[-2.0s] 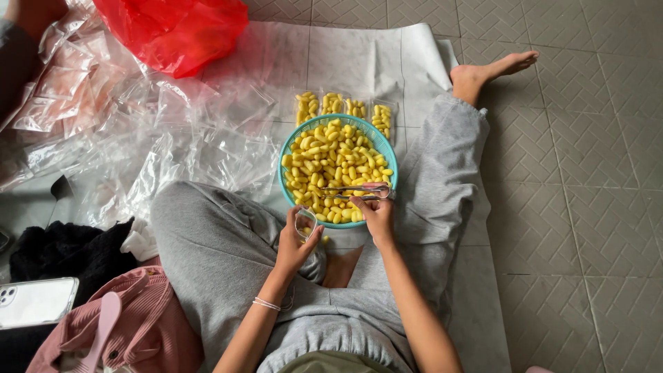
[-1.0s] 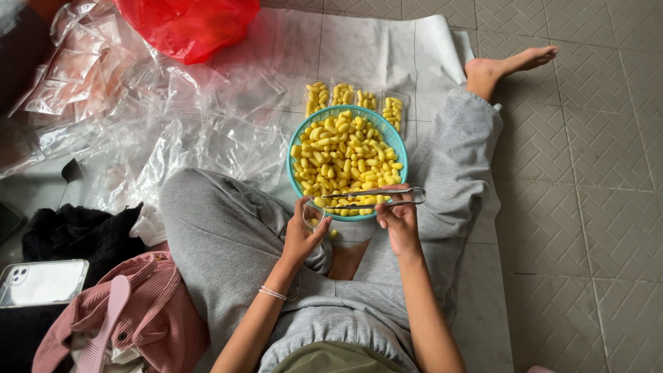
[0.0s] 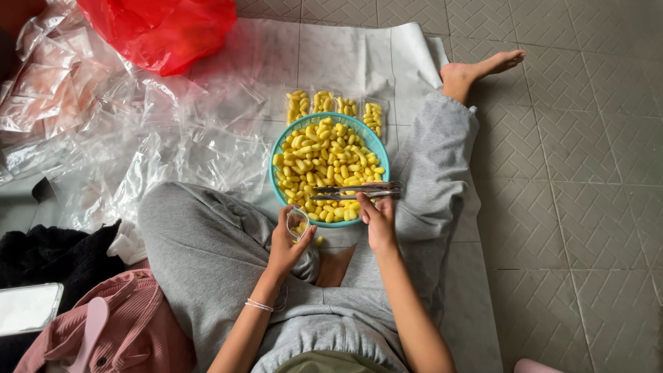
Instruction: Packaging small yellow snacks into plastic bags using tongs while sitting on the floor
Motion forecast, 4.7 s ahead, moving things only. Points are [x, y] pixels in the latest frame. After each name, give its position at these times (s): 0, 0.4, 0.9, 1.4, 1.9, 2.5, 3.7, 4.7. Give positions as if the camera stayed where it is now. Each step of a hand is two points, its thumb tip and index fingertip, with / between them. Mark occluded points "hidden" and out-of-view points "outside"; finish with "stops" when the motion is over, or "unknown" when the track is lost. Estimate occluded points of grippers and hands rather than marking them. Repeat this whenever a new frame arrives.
metal tongs: [356, 192] [354, 208] [364, 187] [351, 183] [348, 181] [350, 176] [355, 199] [353, 184]
right hand: [358, 192]/[360, 190] [354, 214]/[365, 199] [361, 192]/[376, 183] [337, 176]/[348, 201] [342, 182]/[352, 179] [342, 175]/[356, 175] [357, 197]/[361, 199] [339, 188]/[354, 210]

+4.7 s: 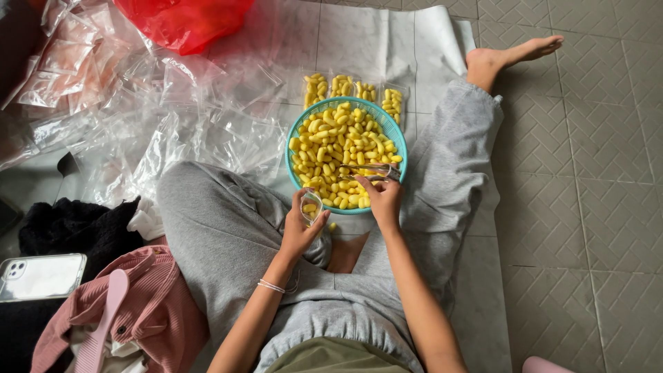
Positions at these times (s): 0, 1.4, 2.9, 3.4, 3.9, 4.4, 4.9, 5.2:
metal tongs: [370, 172] [395, 179] [379, 185] [372, 188] [381, 182] [372, 185] [342, 199] [381, 175]
small clear bag of yellow snacks: [313, 211] [312, 211] [314, 211] [315, 211] [313, 211] [311, 213] [321, 214] [328, 218]
left hand: [330, 212]/[310, 188] [327, 211]/[309, 188] [329, 211]/[311, 188] [332, 214]/[314, 189] [331, 213]/[313, 188] [325, 211]/[308, 187] [335, 222]/[325, 194] [326, 208]/[325, 183]
right hand: [356, 176]/[370, 199] [393, 176]/[403, 170] [372, 183]/[384, 179] [381, 180]/[380, 177] [383, 181]/[390, 173] [369, 186]/[383, 180] [322, 209]/[330, 192] [376, 176]/[389, 166]

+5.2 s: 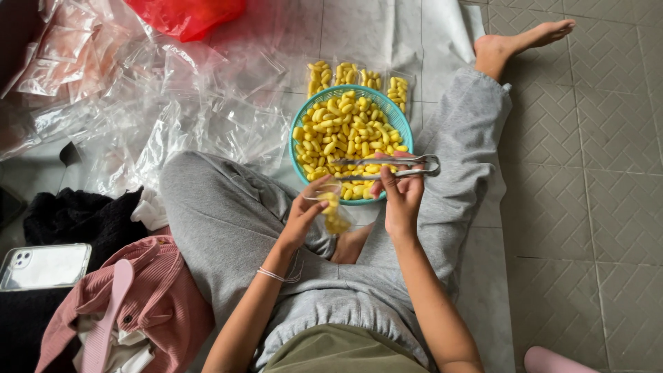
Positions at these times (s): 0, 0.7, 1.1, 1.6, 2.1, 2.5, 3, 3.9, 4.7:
metal tongs: [387, 167] [386, 177] [379, 182] [388, 185] stops
small clear bag of yellow snacks: [331, 210] [318, 221] [325, 224] [329, 234] [334, 237] [334, 237] [334, 239] [334, 231] [350, 210]
left hand: [330, 200]/[329, 175] [315, 196]/[318, 187] [321, 194]/[327, 190] [334, 205]/[334, 205] [340, 203]/[340, 211] [341, 205]/[341, 214] [338, 205]/[337, 216] [327, 201]/[330, 210] [335, 213]/[335, 202]
right hand: [381, 168]/[394, 157] [389, 182]/[406, 181] [376, 200]/[387, 205] [347, 214]/[347, 214] [350, 211]/[351, 213] [350, 213]/[353, 220] [350, 215]/[353, 221] [339, 227]/[342, 212] [342, 220]/[350, 205]

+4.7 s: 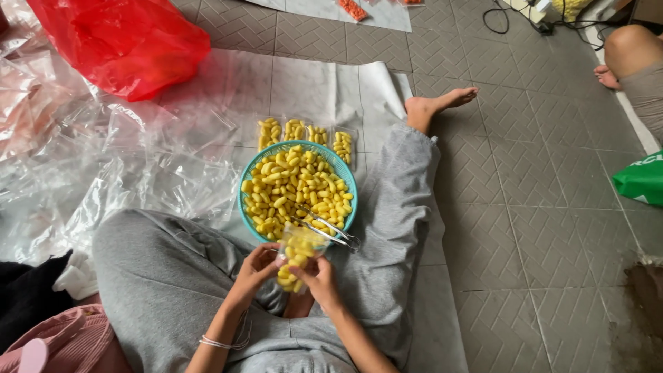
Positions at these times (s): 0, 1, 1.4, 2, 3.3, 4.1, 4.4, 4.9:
left hand: [282, 262]/[283, 250] [287, 270]/[286, 258] [300, 277]/[295, 262] [301, 276]/[296, 267] [296, 272]/[291, 269] [298, 269]/[290, 269] [297, 268]/[292, 266] [297, 267]/[287, 270]
right hand: [291, 268]/[300, 252] [288, 269]/[301, 243] [295, 255]/[301, 246] [306, 251]/[311, 241] [303, 257]/[307, 247] [303, 254]/[307, 242] stops

